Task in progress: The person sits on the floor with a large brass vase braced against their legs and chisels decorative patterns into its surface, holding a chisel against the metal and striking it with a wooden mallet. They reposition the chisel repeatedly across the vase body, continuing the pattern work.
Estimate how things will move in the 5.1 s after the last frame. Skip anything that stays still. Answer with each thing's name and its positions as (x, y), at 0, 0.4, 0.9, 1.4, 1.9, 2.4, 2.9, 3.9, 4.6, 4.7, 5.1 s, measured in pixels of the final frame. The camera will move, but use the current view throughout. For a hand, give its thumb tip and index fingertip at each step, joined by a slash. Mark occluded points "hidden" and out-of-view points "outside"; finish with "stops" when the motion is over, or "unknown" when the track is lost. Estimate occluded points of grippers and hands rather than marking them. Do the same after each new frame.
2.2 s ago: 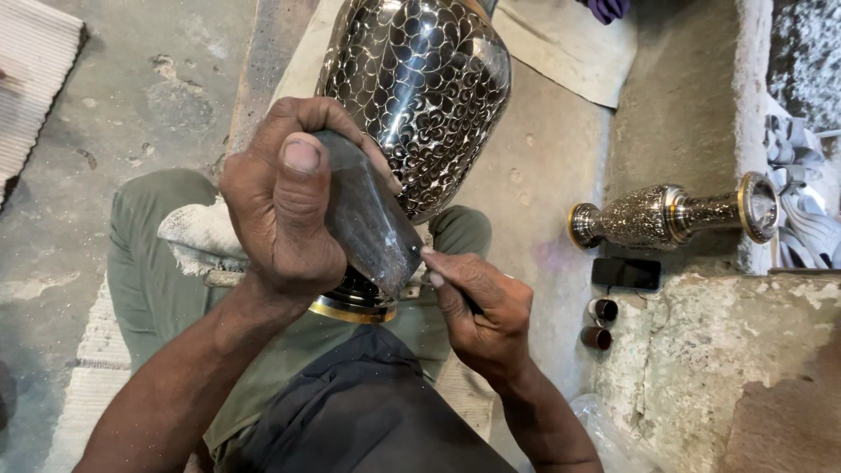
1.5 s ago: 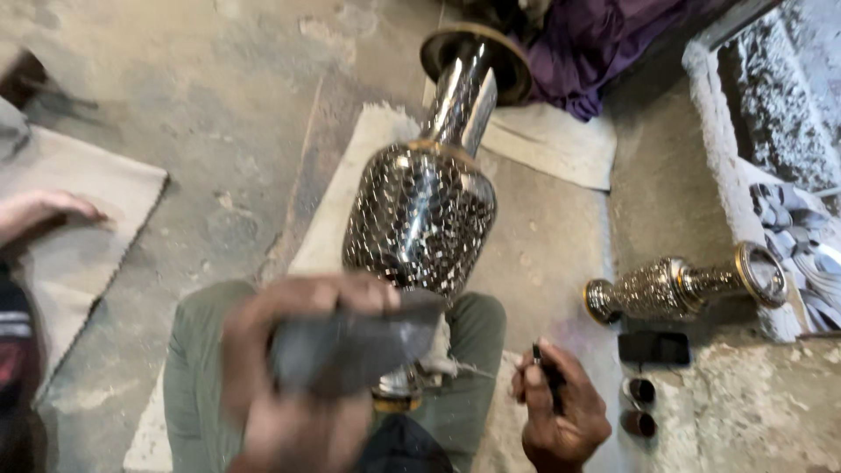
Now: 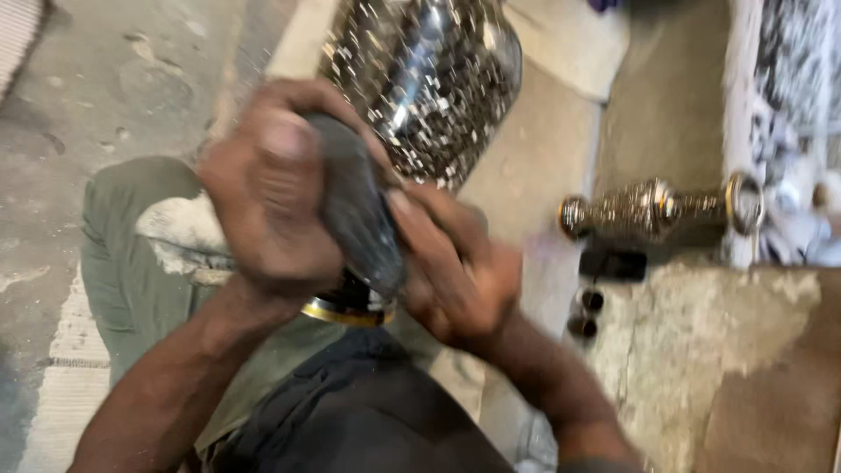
dark grey sharpening stone: (355, 204) (347, 209) (365, 204) (354, 201) (363, 199) (349, 199) (350, 195) (339, 199) (352, 193) (335, 196) (331, 194)
left hand: (289, 147)/(363, 147) (276, 130)/(357, 133) (295, 134)/(354, 128) (274, 102)/(345, 111) (281, 98)/(346, 102) (272, 103)/(345, 130) (266, 100)/(335, 106) (252, 103)/(321, 117) (260, 95)/(324, 101) (260, 87)/(327, 107) (258, 82)/(329, 105)
right hand: (427, 255)/(411, 217) (420, 256)/(405, 225) (439, 239)/(429, 222) (417, 241)/(410, 210) (431, 236)/(419, 216) (414, 242)/(401, 205) (419, 234)/(407, 204) (408, 233)/(389, 196) (415, 234)/(397, 218) (389, 239)/(377, 203) (388, 231)/(372, 202)

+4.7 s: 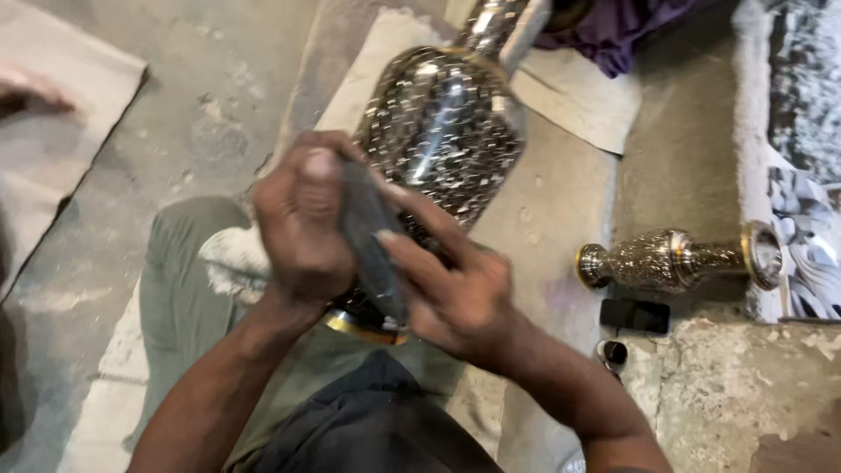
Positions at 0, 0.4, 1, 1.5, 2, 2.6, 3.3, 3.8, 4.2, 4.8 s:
small metal chisel: hidden hidden hidden hidden hidden hidden (430, 298) (459, 302) (425, 257) (439, 296)
left hand: (320, 155)/(366, 169) (320, 151)/(368, 168) (312, 152)/(358, 158) (312, 153)/(360, 167) (296, 149)/(349, 161) (300, 155)/(348, 160) (304, 150)/(351, 158) (307, 150)/(353, 159) (304, 151)/(351, 159) (314, 138)/(353, 146)
right hand: (410, 281)/(401, 249) (410, 274)/(398, 247) (419, 291)/(407, 269) (417, 278)/(402, 248) (414, 274)/(394, 244) (419, 279)/(409, 259) (435, 313)/(422, 284) (435, 313)/(424, 290) (415, 278)/(411, 263) (427, 278)/(418, 264)

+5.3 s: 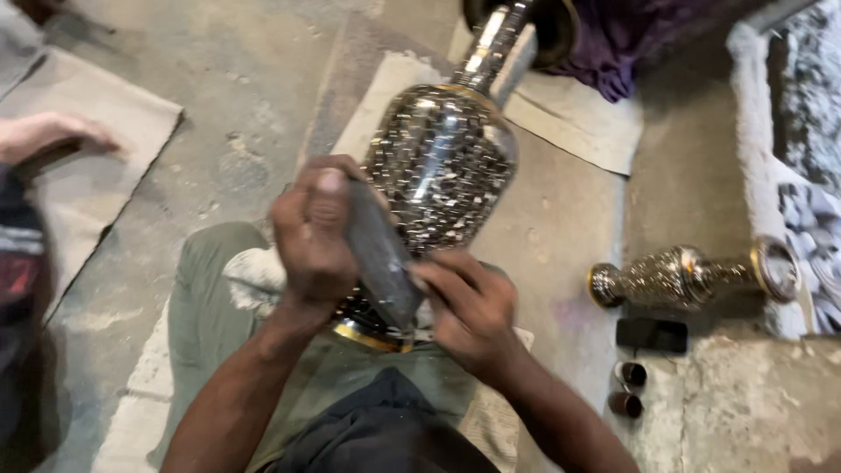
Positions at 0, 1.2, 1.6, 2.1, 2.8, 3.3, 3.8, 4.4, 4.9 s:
dark grey sharpening stone: (381, 254) (380, 257) (383, 260) (380, 255) (383, 248) (369, 248) (351, 229) (370, 244) (373, 249)
small metal chisel: (434, 282) (455, 311) (456, 328) (450, 327) (442, 325) hidden hidden (441, 324) (442, 329)
left hand: (333, 177)/(367, 181) (324, 177)/(365, 183) (328, 187)/(366, 188) (331, 180)/(369, 188) (327, 165)/(363, 174) (313, 167)/(353, 177) (303, 156)/(346, 165) (286, 167)/(349, 167) (302, 176)/(358, 176)
right hand: (428, 285)/(419, 271) (435, 309)/(428, 296) (436, 321)/(432, 305) (418, 312)/(403, 278) (424, 304)/(412, 288) (406, 301)/(396, 280) (396, 281)/(384, 260) (420, 307)/(408, 288) (421, 308)/(407, 284)

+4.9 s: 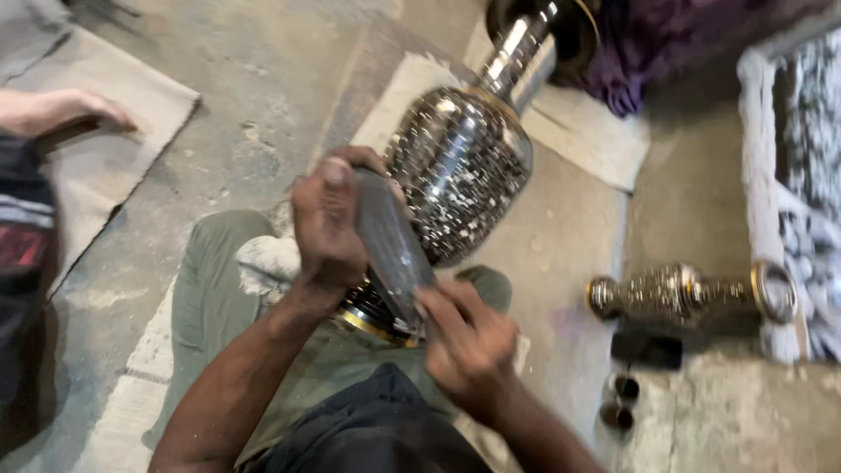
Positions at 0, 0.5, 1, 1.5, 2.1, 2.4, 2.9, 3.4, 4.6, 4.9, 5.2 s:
dark grey sharpening stone: (392, 246) (386, 236) (391, 243) (392, 248) (230, 258) hidden hidden hidden (144, 411) stops
small metal chisel: (451, 329) (451, 334) (452, 339) (452, 323) (498, 351) (500, 349) (380, 386) (207, 346) (442, 218) (445, 233) (444, 229)
wooden mallet stick: hidden hidden hidden hidden hidden hidden hidden hidden (713, 295) (631, 253) (662, 224)
left hand: (329, 170)/(381, 174) (326, 174)/(380, 177) (334, 177)/(385, 181) (334, 158)/(381, 166) (56, 188)/(149, 158) (127, 332)/(145, 329) (202, 381)/(198, 379) (220, 360)/(225, 348) (431, 245)/(452, 210) (405, 237)/(456, 216) (401, 229)/(453, 210)
right hand: (432, 307)/(421, 283) (421, 310)/(410, 278) (435, 339)/(435, 318) (433, 330)/(430, 304) (486, 326)/(492, 321) (494, 333)/(496, 321) (374, 431)/(368, 422) (485, 281)/(484, 277) (619, 310)/(641, 298) (594, 301)/(614, 282) (582, 279)/(605, 257)

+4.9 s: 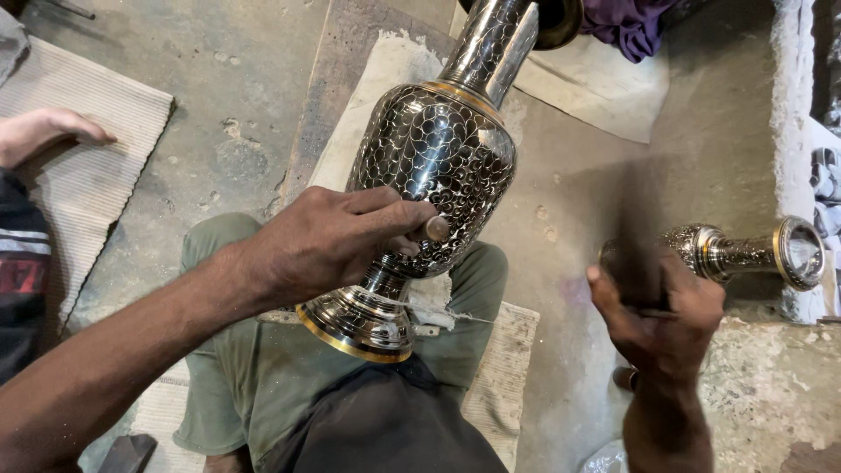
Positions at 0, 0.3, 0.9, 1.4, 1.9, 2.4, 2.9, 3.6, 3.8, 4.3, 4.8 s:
small metal chisel: (427, 231) (426, 228) hidden hidden (409, 197) (396, 203) (404, 207) (417, 203) (419, 205) (426, 209) (434, 210)
wooden mallet stick: (633, 230) (665, 200) (483, 241) (504, 229) (591, 146) (484, 176) (461, 175) (575, 154) (560, 160) (601, 143) (642, 144)
left hand: (387, 238)/(437, 214) (381, 230)/(431, 209) (385, 235)/(416, 225) (375, 233)/(423, 221) (406, 220)/(421, 172) (406, 215)/(420, 173) (404, 218)/(411, 189) (376, 211)/(410, 195) (387, 211)/(415, 191) (389, 212)/(432, 193) (382, 213)/(434, 198)
right hand: (595, 282)/(616, 261) (580, 263)/(603, 238) (580, 268)/(600, 243) (588, 254)/(603, 238) (600, 236)/(622, 222) (589, 212)/(599, 195) (577, 219)/(586, 194) (583, 221)/(593, 207) (582, 221)/(590, 205) (588, 217)/(598, 195) (594, 238)/(607, 202)

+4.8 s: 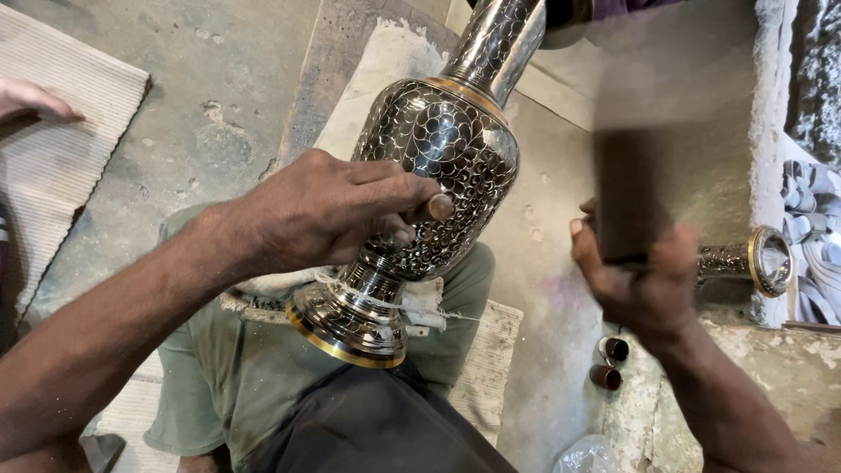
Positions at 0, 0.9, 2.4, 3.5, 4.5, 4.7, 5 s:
small metal chisel: (428, 210) hidden (448, 180) (456, 179) (462, 180) (463, 182) (460, 164)
wooden mallet stick: (637, 151) (506, 216) (757, 129) (779, 178) (613, 171) (565, 172) (672, 175)
left hand: (374, 211)/(429, 197) (370, 211)/(416, 201) (411, 198)/(460, 171) (412, 182)/(467, 169) (418, 178)/(468, 169) (405, 184)/(469, 170) (429, 186)/(483, 152)
right hand: (585, 242)/(599, 207) (585, 247)/(611, 208) (581, 245)/(597, 238) (611, 208)/(625, 198) (583, 229)/(599, 204) (584, 230)/(600, 212) (604, 240)/(622, 223)

